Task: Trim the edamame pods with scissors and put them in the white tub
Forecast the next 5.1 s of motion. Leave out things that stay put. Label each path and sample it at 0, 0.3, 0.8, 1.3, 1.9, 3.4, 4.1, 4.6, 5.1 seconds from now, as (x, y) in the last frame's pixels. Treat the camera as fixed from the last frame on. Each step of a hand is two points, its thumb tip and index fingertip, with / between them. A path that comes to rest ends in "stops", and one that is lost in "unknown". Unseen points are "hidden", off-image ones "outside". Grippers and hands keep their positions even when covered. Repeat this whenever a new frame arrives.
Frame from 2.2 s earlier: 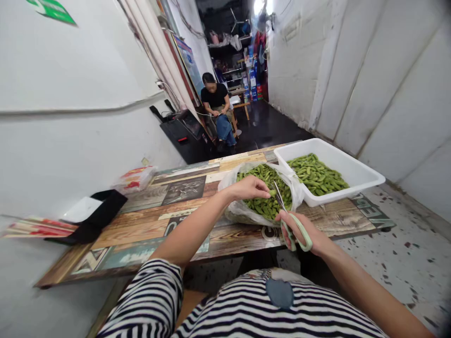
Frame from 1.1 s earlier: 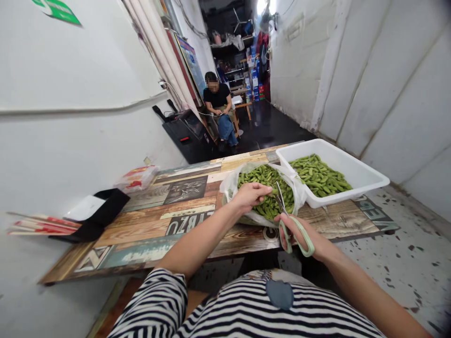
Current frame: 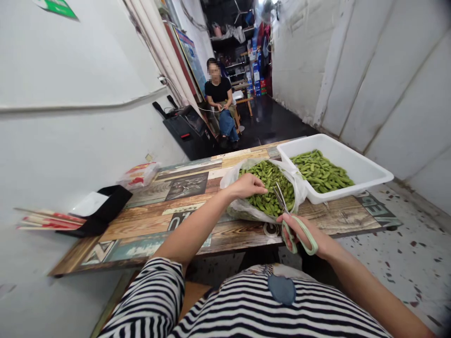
small handful of green edamame pods: (267, 192) (270, 193) (267, 192) (277, 192) hidden (275, 181) (276, 182) (279, 189) (285, 165)
left hand: (269, 191)/(266, 193) (272, 195)/(268, 196) (273, 187)/(268, 190) (278, 191)/(271, 189) (248, 192)/(254, 191) (278, 178)/(279, 183) (277, 180)/(269, 180) (283, 184)/(277, 188) (292, 163)/(290, 165)

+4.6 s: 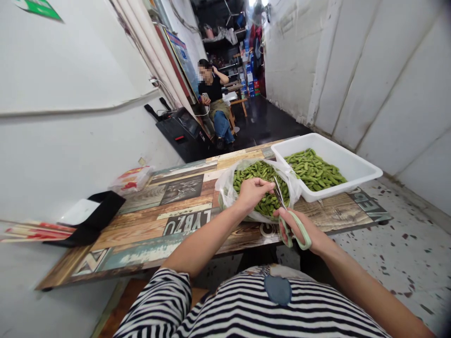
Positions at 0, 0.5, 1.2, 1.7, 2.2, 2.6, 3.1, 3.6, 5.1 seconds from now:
scissors with pale green handles: (287, 216) (290, 218) (297, 229) (299, 229) (292, 219) (289, 212) (282, 207) (283, 209) (285, 212)
small handful of green edamame pods: (273, 189) (278, 165) (300, 172) hidden hidden hidden hidden hidden hidden
small handful of green edamame pods: hidden hidden hidden hidden hidden hidden (262, 185) (266, 190) (248, 177)
left hand: (276, 184)/(271, 187) (285, 163)/(283, 165) (299, 175)/(301, 176) (246, 176)/(237, 158) (239, 192)/(234, 179) (256, 183)/(258, 186) (263, 187)/(263, 196) (265, 185)/(259, 187) (260, 181)/(260, 179)
right hand: (277, 208)/(280, 223) (282, 210)/(279, 222) (290, 225)/(293, 243) (292, 227)/(293, 241) (283, 217)/(289, 237) (280, 209)/(277, 213) (274, 205)/(281, 223) (274, 204)/(272, 215) (275, 205)/(275, 216)

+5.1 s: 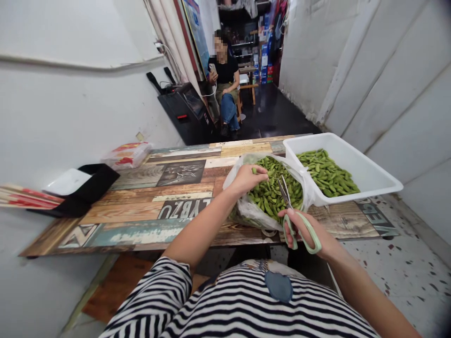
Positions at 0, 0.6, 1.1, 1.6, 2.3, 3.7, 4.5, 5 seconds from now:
small handful of green edamame pods: (256, 171) (263, 178) hidden hidden (264, 182) (268, 183) (267, 171) (272, 185)
left hand: (269, 177)/(268, 175) (277, 183)/(272, 191) (264, 192)/(265, 190) (265, 187)/(267, 187) (279, 191)/(274, 192) (284, 186)/(275, 187) (276, 176)/(272, 177) (281, 181)/(270, 189)
right hand: (284, 208)/(281, 218) (283, 205)/(286, 221) (292, 208)/(289, 221) (288, 212)/(290, 228) (277, 218)/(286, 230) (285, 206)/(282, 219) (293, 208)/(286, 216) (285, 209)/(287, 223)

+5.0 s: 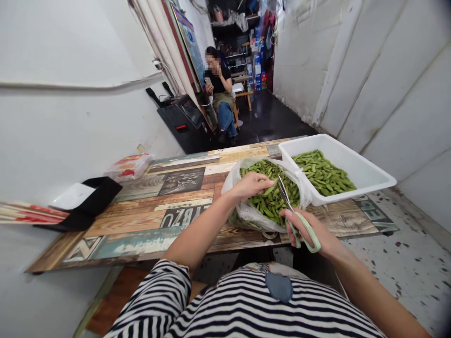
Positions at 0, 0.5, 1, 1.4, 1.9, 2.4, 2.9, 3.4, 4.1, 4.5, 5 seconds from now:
scissors with pale green handles: (294, 215) (292, 218) (293, 215) (296, 215) (295, 216) (295, 217) (294, 215) (291, 216) (301, 222) (297, 221) (293, 218)
small handful of green edamame pods: (270, 188) (268, 194) (273, 191) (248, 174) (260, 175) (263, 182) (263, 183) (262, 179) hidden hidden hidden
left hand: (277, 183)/(268, 191) (275, 190)/(267, 196) (278, 187)/(271, 189) (252, 171)/(253, 167) (265, 183)/(263, 181) (279, 193)/(271, 192) (279, 193)/(272, 192) (282, 184)/(269, 185) unknown
right hand: (284, 210)/(286, 223) (281, 215)/(288, 228) (285, 206)/(279, 217) (292, 208)/(284, 217) (288, 209)/(283, 218) (283, 209)/(289, 224) (284, 207)/(282, 219) (285, 209)/(279, 224) (295, 215)/(285, 224) (289, 214)/(284, 224) (284, 211)/(287, 228)

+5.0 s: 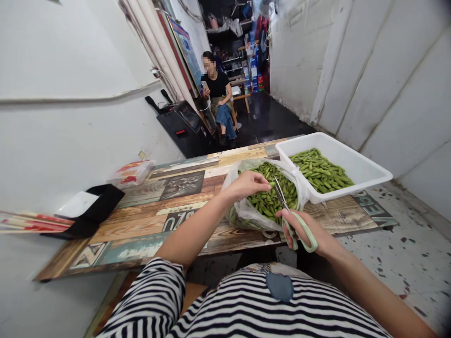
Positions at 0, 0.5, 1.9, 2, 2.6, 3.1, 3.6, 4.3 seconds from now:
small handful of green edamame pods: (271, 185) (270, 187) (259, 184) (261, 188) (272, 187) (267, 182) (266, 182) (252, 184)
left hand: (273, 188)/(269, 189) (273, 189)/(270, 192) (266, 189)/(265, 187) (263, 195)/(266, 192) (275, 190)/(272, 190) (269, 186)/(269, 183) (268, 186)/(266, 184) (262, 178)/(262, 181)
right hand: (282, 210)/(285, 226) (278, 209)/(282, 224) (289, 206)/(281, 217) (289, 206)/(281, 217) (279, 213)/(283, 226) (278, 216)/(282, 228) (278, 215)/(282, 226) (286, 209)/(286, 217)

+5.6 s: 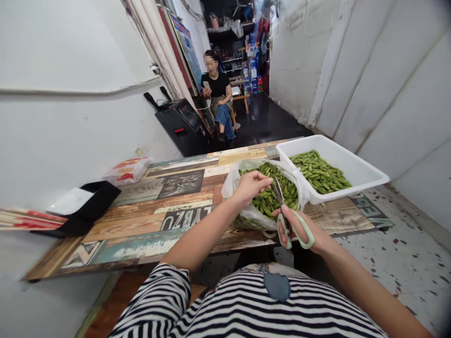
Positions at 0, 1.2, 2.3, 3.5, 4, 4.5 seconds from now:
scissors with pale green handles: (286, 213) (291, 216) (298, 221) (294, 217) stops
small handful of green edamame pods: (271, 181) (276, 192) hidden hidden hidden hidden
left hand: (275, 180)/(267, 182) (280, 191)/(272, 196) (263, 185)/(259, 182) (276, 189)/(271, 194) (272, 185)/(269, 185) (258, 175)/(261, 177)
right hand: (280, 206)/(274, 216) (282, 209)/(282, 225) (290, 217)/(287, 226) (283, 208)/(283, 221) (284, 205)/(276, 218) (289, 206)/(280, 217)

